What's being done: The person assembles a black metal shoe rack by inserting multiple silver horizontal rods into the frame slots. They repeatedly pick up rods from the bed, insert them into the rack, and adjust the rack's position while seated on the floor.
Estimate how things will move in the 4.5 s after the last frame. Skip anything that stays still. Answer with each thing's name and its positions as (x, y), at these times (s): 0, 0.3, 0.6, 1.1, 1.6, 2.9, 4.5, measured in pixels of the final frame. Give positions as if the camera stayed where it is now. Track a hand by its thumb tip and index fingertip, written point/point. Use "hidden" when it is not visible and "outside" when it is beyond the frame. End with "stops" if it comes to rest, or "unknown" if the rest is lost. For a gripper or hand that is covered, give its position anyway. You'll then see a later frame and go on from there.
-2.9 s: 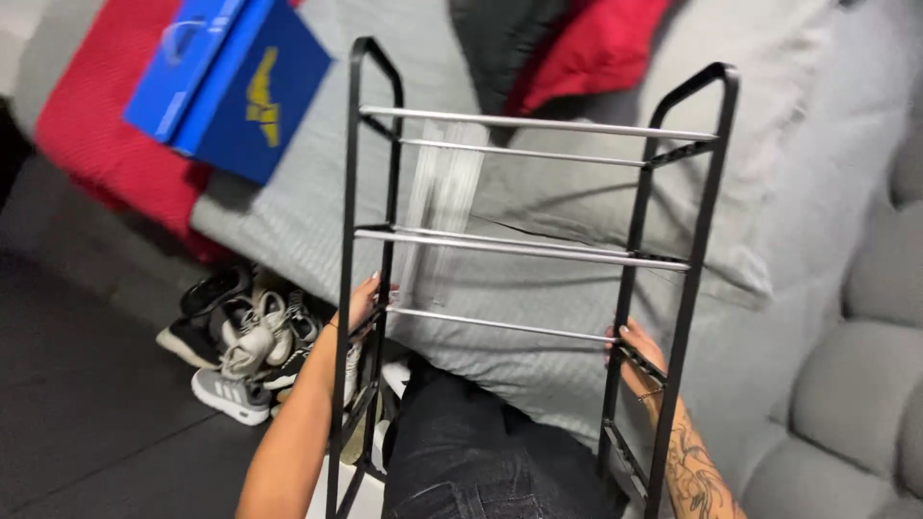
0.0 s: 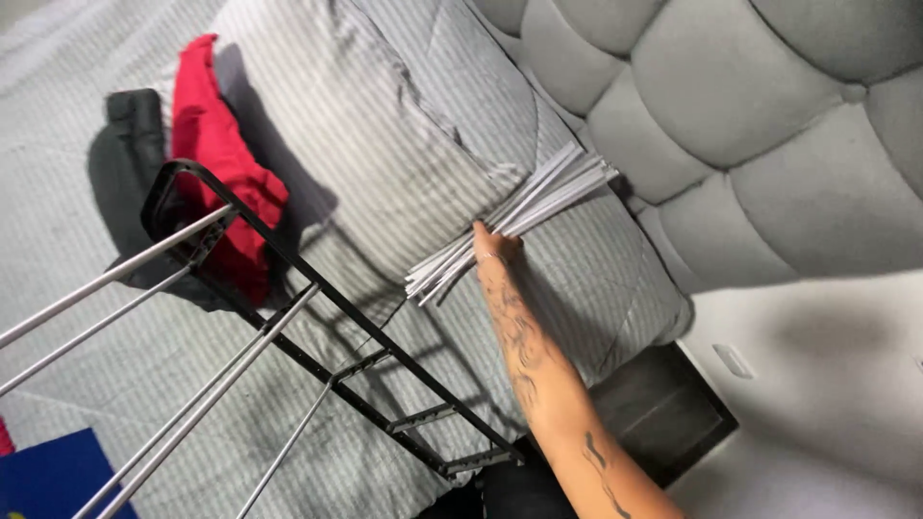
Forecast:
black metal shoe rack: hidden (208, 458) (308, 437) (360, 424) (354, 417) (305, 437) (335, 441)
bundle of silver rods: (512, 221) (495, 207) stops
right hand: (478, 229)/(507, 234) (430, 315)/(431, 305) (415, 371)/(411, 378) (437, 363)/(424, 345) (413, 314)/(413, 318) (346, 272)/(351, 281) (403, 307)/(405, 318)

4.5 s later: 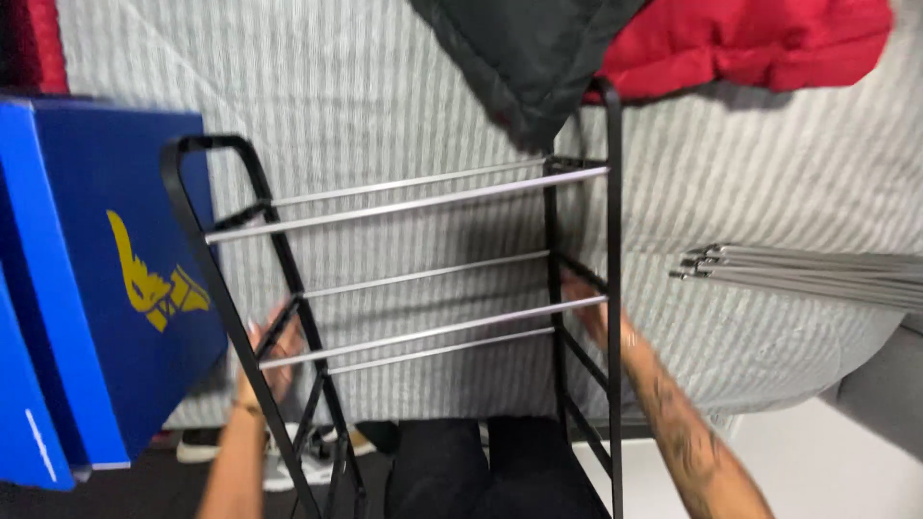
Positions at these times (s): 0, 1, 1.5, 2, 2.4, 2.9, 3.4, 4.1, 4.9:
black metal shoe rack: (440, 346) hidden hidden (452, 394) stops
bundle of silver rods: (822, 275) (822, 275) (783, 293) (843, 375) outside outside outside outside (678, 348)
right hand: (596, 276)/(572, 273) (627, 323)/(620, 313) (738, 253)/(727, 258) (756, 341)/(757, 333) outside outside outside outside (626, 419)/(580, 418)

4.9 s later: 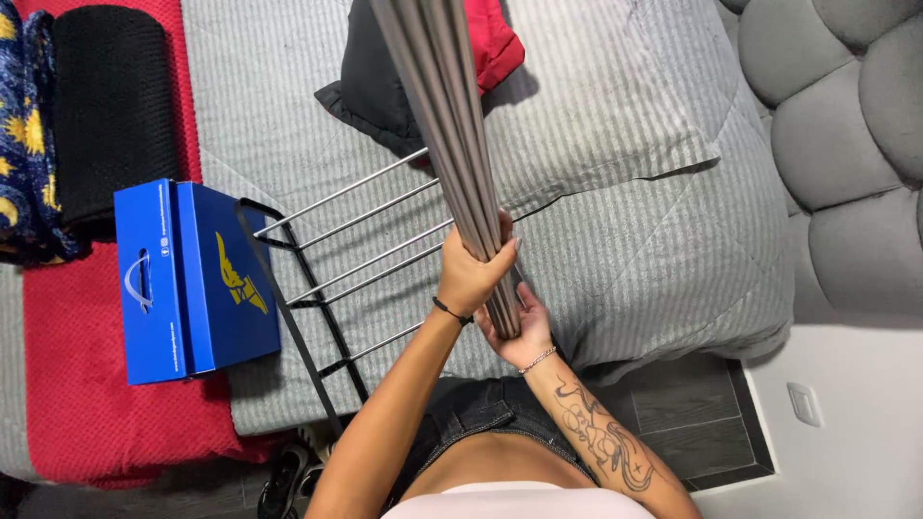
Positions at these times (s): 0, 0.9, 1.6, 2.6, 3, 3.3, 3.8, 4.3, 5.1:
black metal shoe rack: (397, 296) (397, 296) (397, 296) (397, 296) (397, 296) (397, 296) (428, 286) (430, 283) (449, 288)
bundle of silver rods: (464, 180) (498, 244) (489, 284) (656, 191) (696, 180) (666, 177) stops
single silver rod: hidden hidden (657, 237) (700, 386) (712, 338) (677, 291) (483, 280) (473, 329) (478, 334)
left hand: (516, 247)/(504, 224) (499, 303)/(496, 285) (440, 323)/(444, 304) (647, 195)/(658, 178) (658, 206)/(666, 158) (579, 226)/(584, 213) (359, 351)/(365, 340) (334, 398)/(320, 383) (359, 389)/(342, 369)
right hand: (522, 284)/(487, 288) (578, 175)/(553, 171) (765, 203)/(747, 199) (741, 394)/(757, 395) (759, 342)/(774, 338) (733, 287)/(741, 274) (514, 259)/(510, 256) (468, 328)/(467, 328) (466, 334)/(463, 334)

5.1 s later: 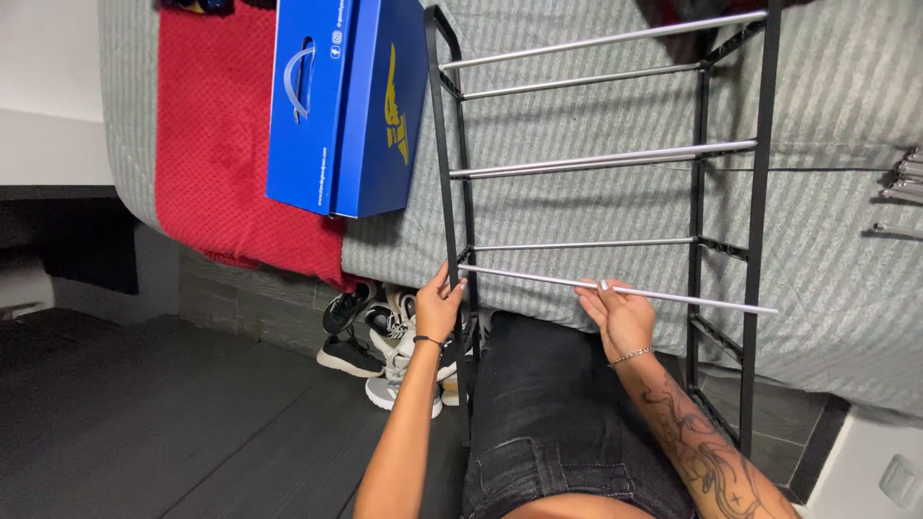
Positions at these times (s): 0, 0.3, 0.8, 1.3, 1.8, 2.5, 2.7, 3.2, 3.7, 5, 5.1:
black metal shoe rack: (598, 223) (602, 220) (588, 238) (565, 241) (549, 241) (554, 241) (556, 238) (550, 245) (553, 244) (554, 240) (562, 241)
single silver rod: (617, 290) (615, 296) (605, 281) (584, 286) (576, 279) (571, 279) (569, 279) (561, 281) (561, 284) (555, 279) (555, 279)
left hand: (461, 286)/(450, 259) (465, 285)/(452, 257) (460, 291)/(444, 272) (446, 302)/(436, 277) (487, 283)/(463, 246) (665, 285)/(677, 278) (664, 284)/(681, 274) (665, 277)/(672, 275) (667, 285)/(669, 284) (587, 265)/(591, 250) (503, 258)/(507, 247)
right hand: (605, 284)/(599, 282) (607, 290)/(601, 288) (579, 288)/(580, 285) (572, 279)/(570, 279) (620, 294)/(616, 293) (700, 273)/(684, 259) (700, 272)/(685, 266) (696, 269)/(689, 270) (698, 264)/(691, 265) (711, 259)/(687, 262) (717, 262)/(693, 267)

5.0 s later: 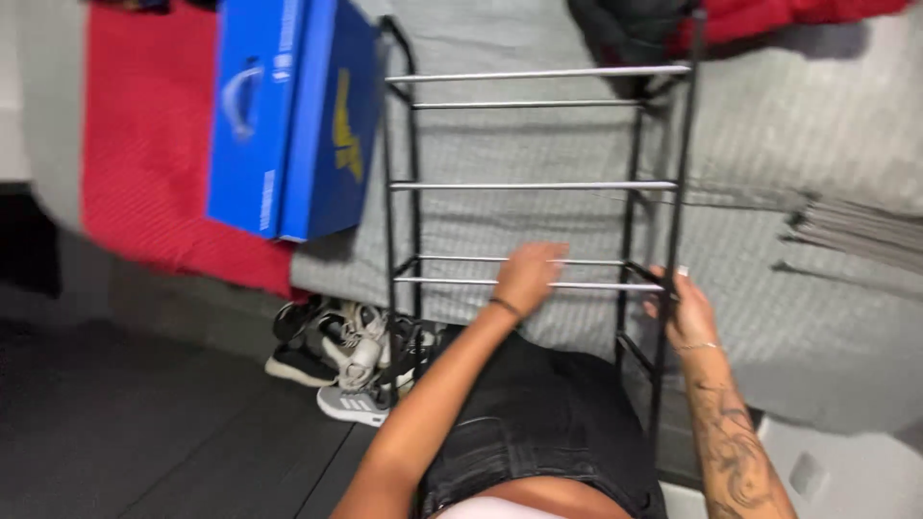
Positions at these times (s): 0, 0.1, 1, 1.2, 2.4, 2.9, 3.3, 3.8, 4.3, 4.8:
black metal shoe rack: (526, 238) (534, 240) (520, 244) (527, 254) (538, 258) (499, 267) (496, 264) (507, 244) (505, 263) (520, 245)
left hand: (556, 268)/(561, 252) (471, 253)/(477, 242) (388, 258)/(398, 257) (394, 264)/(401, 271) (372, 243)/(392, 250) (350, 187)/(376, 199) (346, 174)/(374, 198) (357, 148)/(377, 160) (373, 108)/(379, 122) (391, 101)/(403, 118)
right hand: (678, 272)/(654, 272) (684, 275)/(660, 277) (669, 274)/(649, 276) (663, 277)/(650, 281) (692, 273)/(670, 276) (656, 199)/(636, 203) (649, 205)/(633, 201) (658, 159)/(633, 171) (674, 124)/(652, 138) (672, 108)/(658, 119)

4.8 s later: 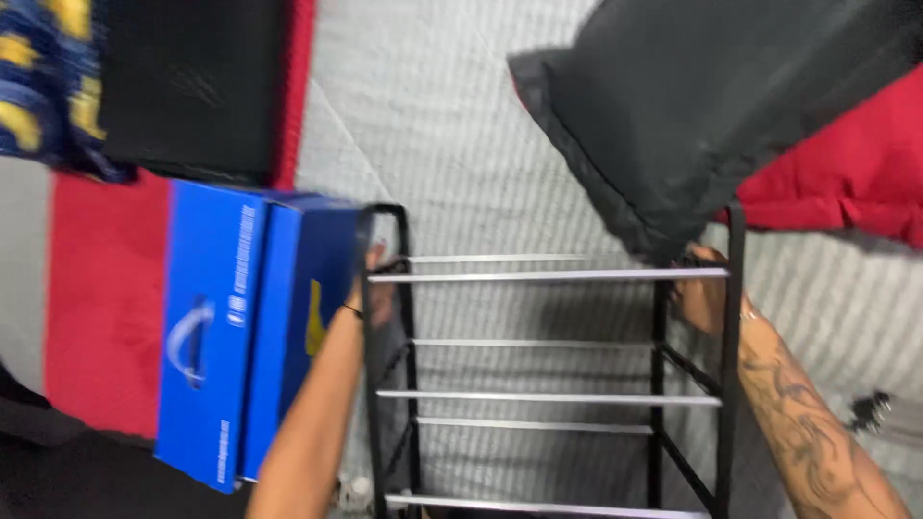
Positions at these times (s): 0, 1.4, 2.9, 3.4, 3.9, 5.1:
black metal shoe rack: (541, 425) (537, 419) hidden (521, 384) stops
bundle of silver rods: (891, 418) (891, 418) (891, 418) outside outside outside
left hand: (380, 245)/(395, 255) (374, 425)/(397, 413) unknown
right hand: (693, 246)/(678, 255) (723, 435)/(682, 423) (803, 429)/(800, 420) (896, 407)/(872, 404) (913, 495)/(909, 475) outside

